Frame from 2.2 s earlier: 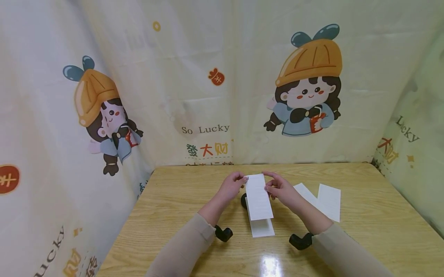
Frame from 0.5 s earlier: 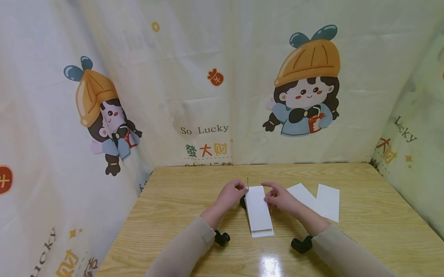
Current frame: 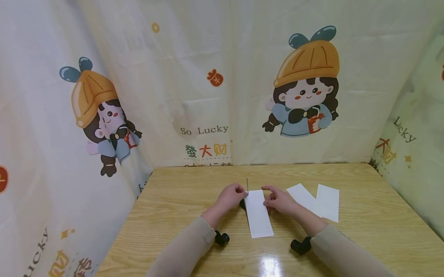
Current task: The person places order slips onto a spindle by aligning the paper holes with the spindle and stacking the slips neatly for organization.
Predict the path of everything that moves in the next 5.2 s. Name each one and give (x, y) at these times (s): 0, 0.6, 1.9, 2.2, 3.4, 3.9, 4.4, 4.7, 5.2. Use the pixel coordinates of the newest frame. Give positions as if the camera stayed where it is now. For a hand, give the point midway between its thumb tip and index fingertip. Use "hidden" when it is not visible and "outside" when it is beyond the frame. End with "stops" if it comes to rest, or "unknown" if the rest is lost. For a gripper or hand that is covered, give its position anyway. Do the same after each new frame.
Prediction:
right hand: (263, 197) (263, 200) (266, 202) (270, 201) (304, 197) (320, 196) (331, 196) (335, 194) (335, 196)

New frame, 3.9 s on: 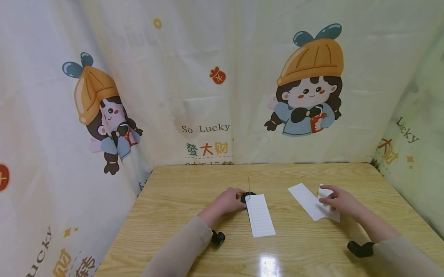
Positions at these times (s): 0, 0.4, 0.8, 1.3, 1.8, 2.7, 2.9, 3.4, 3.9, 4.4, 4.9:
white lined order slip: (329, 206) (329, 206) (329, 206) (331, 201) (333, 200) (334, 200) (333, 199) (335, 195) (334, 192) (325, 190) (313, 189)
right hand: (323, 196) (334, 196) (337, 194) (337, 196) (338, 197) (341, 196) (344, 194) (348, 186) (346, 180) (334, 177) (319, 177)

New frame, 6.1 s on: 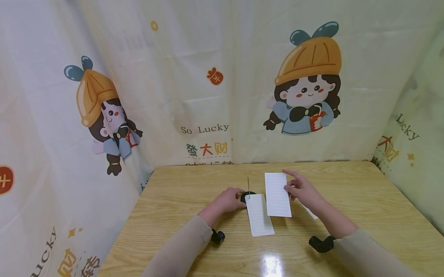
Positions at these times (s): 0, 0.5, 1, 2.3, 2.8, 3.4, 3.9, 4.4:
white lined order slip: (277, 194) (274, 195) (271, 195) (259, 193) stops
left hand: (246, 201) (246, 200) (243, 194) (245, 175) (248, 177) stops
right hand: (284, 180) (281, 179) (277, 179) (265, 177) stops

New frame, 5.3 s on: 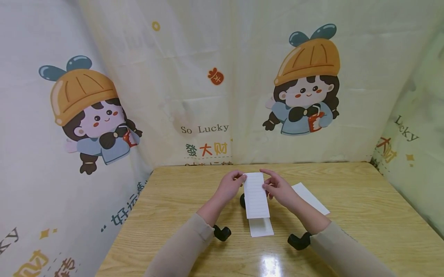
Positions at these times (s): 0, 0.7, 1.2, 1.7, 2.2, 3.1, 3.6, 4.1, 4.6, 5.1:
white lined order slip: (256, 195) (256, 196) (256, 199) (257, 202) (257, 205) (258, 210) (259, 213) stops
left hand: (247, 179) (247, 179) (247, 182) (247, 184) (247, 188) (247, 194) (246, 198) stops
right hand: (262, 179) (261, 180) (261, 183) (262, 185) (261, 190) (262, 194) (261, 197) (261, 200) (263, 200) (267, 200)

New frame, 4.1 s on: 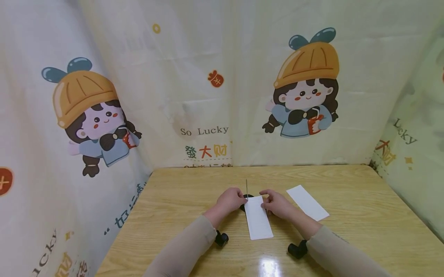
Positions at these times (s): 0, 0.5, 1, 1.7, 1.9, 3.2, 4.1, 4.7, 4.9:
right hand: (261, 202) (262, 202) (267, 202) (287, 194) (292, 192) (300, 191) (301, 193) (304, 192) (306, 189)

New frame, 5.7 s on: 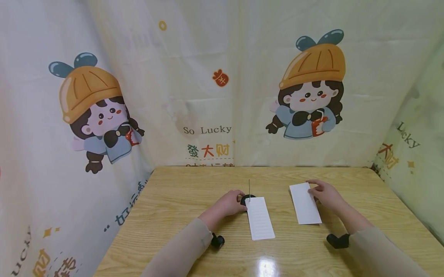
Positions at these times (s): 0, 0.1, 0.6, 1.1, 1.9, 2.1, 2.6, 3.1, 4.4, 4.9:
white lined order slip: (305, 203) (304, 202) (301, 201) (295, 198) (281, 195) (278, 195) (273, 195) (270, 195) (264, 196) (263, 196)
left hand: (247, 205) (247, 205) (247, 205) (247, 205) (247, 205) (247, 205) (247, 204) (244, 197) (250, 180) (250, 180)
right hand: (310, 188) (309, 187) (305, 184) (299, 180) (284, 177) (281, 177) (275, 176) (272, 177) (266, 177) (265, 177)

